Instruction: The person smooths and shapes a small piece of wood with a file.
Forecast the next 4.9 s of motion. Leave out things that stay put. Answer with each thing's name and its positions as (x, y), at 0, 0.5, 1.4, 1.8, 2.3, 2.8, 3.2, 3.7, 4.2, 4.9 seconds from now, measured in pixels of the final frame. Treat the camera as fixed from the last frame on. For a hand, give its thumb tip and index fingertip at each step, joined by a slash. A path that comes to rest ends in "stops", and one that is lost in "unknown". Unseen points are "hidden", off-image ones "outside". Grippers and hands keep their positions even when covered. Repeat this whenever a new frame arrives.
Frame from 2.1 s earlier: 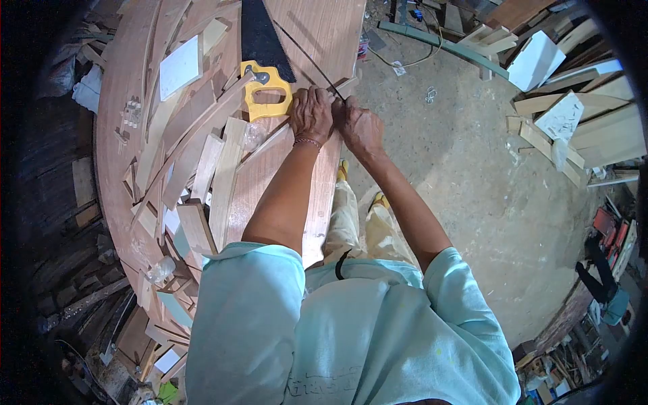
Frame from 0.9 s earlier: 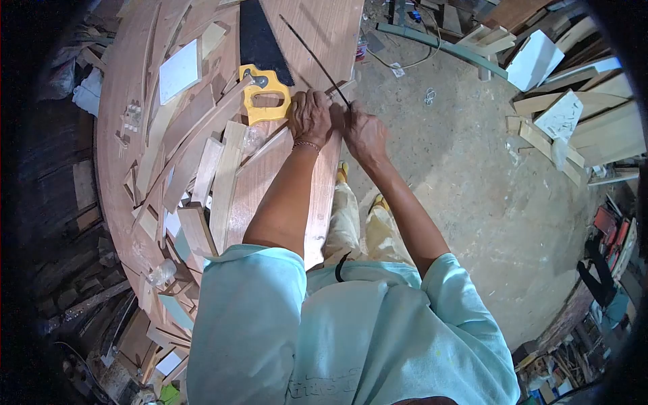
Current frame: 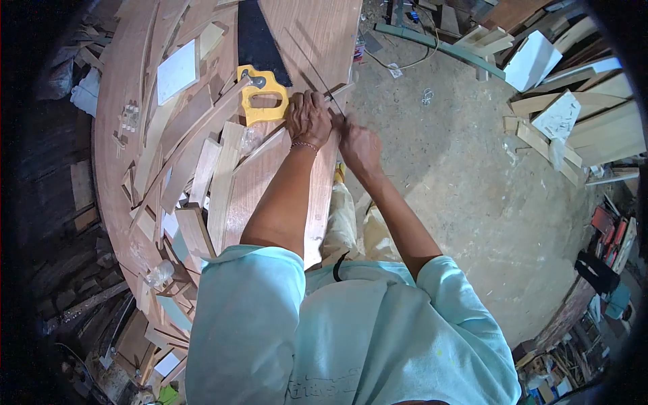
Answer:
long thin metal file: (318, 74) (324, 62) (306, 67) (331, 97) (322, 63) (308, 66) (307, 65) (326, 80) (313, 69) (306, 68)
right hand: (342, 124)/(350, 127) (353, 124)/(361, 129) (335, 109)/(345, 111) (354, 143)/(362, 146) (348, 110)/(357, 115) (336, 111)/(345, 115) (336, 113)/(344, 114) (358, 138)/(365, 142) (336, 109)/(347, 109) (332, 106)/(339, 105)

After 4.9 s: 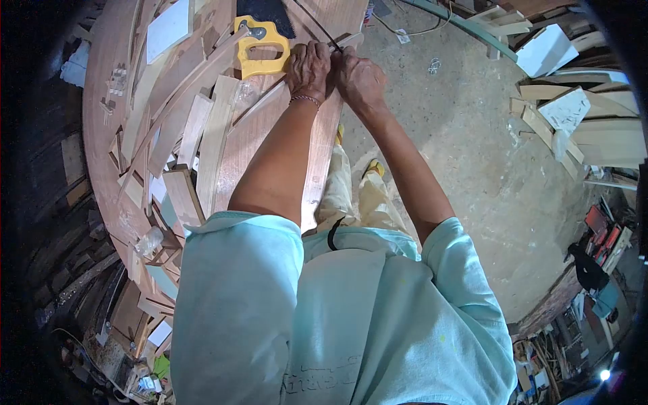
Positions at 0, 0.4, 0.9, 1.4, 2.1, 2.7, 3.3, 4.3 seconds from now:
long thin metal file: (313, 19) (340, 51) (325, 16) (308, 14) (320, 22) (332, 20) (307, 15) (331, 15)
right hand: (339, 61)/(347, 60) (366, 101)/(371, 102) (347, 59)/(358, 66) (341, 59)/(353, 65) (342, 71)/(351, 74) (362, 74)/(370, 80) (341, 61)/(350, 64) (355, 68)/(365, 74)

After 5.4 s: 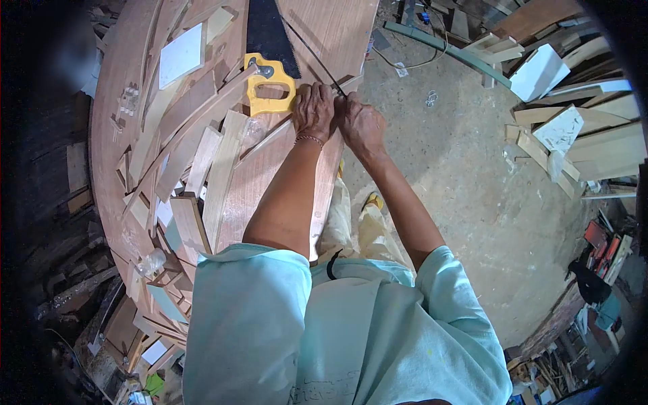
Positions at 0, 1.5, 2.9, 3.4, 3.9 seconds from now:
long thin metal file: (315, 57) (328, 57) (323, 62) (340, 94) (360, 83)
right hand: (343, 103)/(352, 107) (347, 108)/(359, 113) (342, 111)/(351, 114) (363, 138)/(369, 143) (370, 130)/(379, 134)

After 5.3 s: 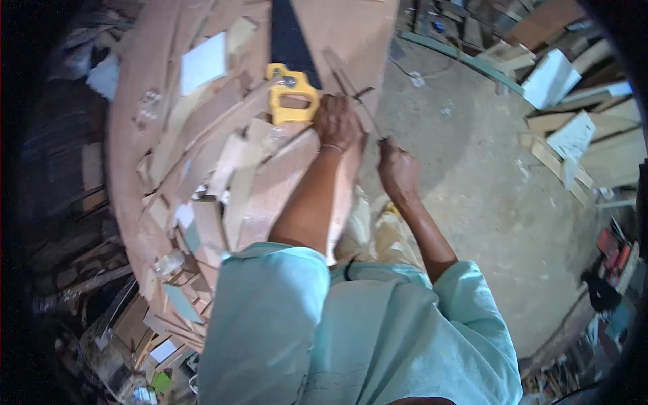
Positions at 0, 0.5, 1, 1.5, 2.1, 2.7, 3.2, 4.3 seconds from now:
long thin metal file: (357, 96) (360, 98) (340, 65) (338, 65) (360, 100) (346, 66) (337, 70) (343, 65)
right hand: (383, 145)/(388, 149) (384, 148)/(389, 151) (369, 116)/(374, 118) (366, 115)/(372, 117) (381, 145)/(387, 148) (371, 117)/(378, 121) (365, 120)/(372, 122) (368, 115)/(376, 117)

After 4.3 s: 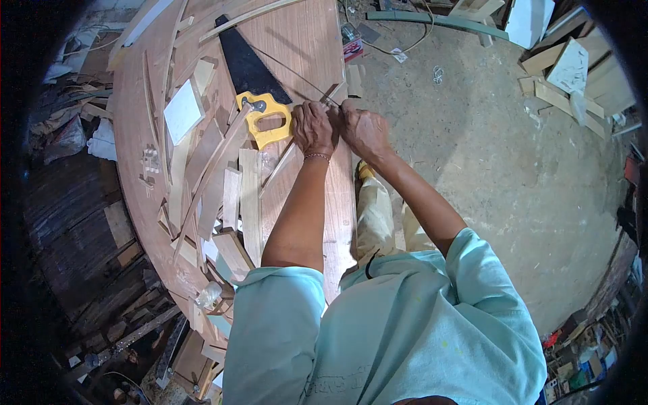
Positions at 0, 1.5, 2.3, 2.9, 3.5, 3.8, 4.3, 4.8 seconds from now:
long thin metal file: (298, 75) (298, 78) (327, 101) (301, 82) (296, 78) (300, 82) (326, 102) (328, 100)
right hand: (339, 114)/(349, 113) (337, 113)/(348, 114) (368, 147)/(374, 147) (339, 117)/(349, 118) (338, 114)/(348, 115) (340, 116)/(349, 118) (368, 146)/(372, 146) (362, 143)/(366, 143)

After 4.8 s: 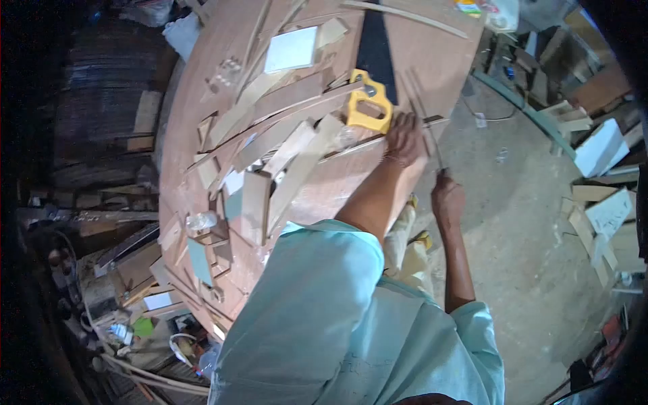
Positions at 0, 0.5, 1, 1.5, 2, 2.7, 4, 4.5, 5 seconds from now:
long thin metal file: (428, 124) (427, 121) (426, 120) (433, 113) (414, 103) (407, 106) (450, 204) (437, 206) (432, 210)
narrow wooden strip: (377, 141) (376, 142) (377, 142) (388, 140) (395, 147) (396, 141) (375, 186) (370, 181) (370, 180)
left hand: (419, 132)/(414, 119) (417, 130)/(416, 123) (417, 131)/(415, 122) (422, 119)/(418, 111) (418, 119)/(416, 125) (398, 140)/(388, 144) (420, 194)/(418, 188) (429, 175)/(422, 167) (430, 174)/(421, 169)
right hand: (434, 174)/(435, 176) (440, 170)/(444, 176) (442, 169)/(447, 174) (457, 157)/(461, 156) (455, 153)/(460, 156) (435, 159)/(436, 162) (434, 244)/(437, 249) (424, 250)/(429, 250) (420, 253)/(423, 252)

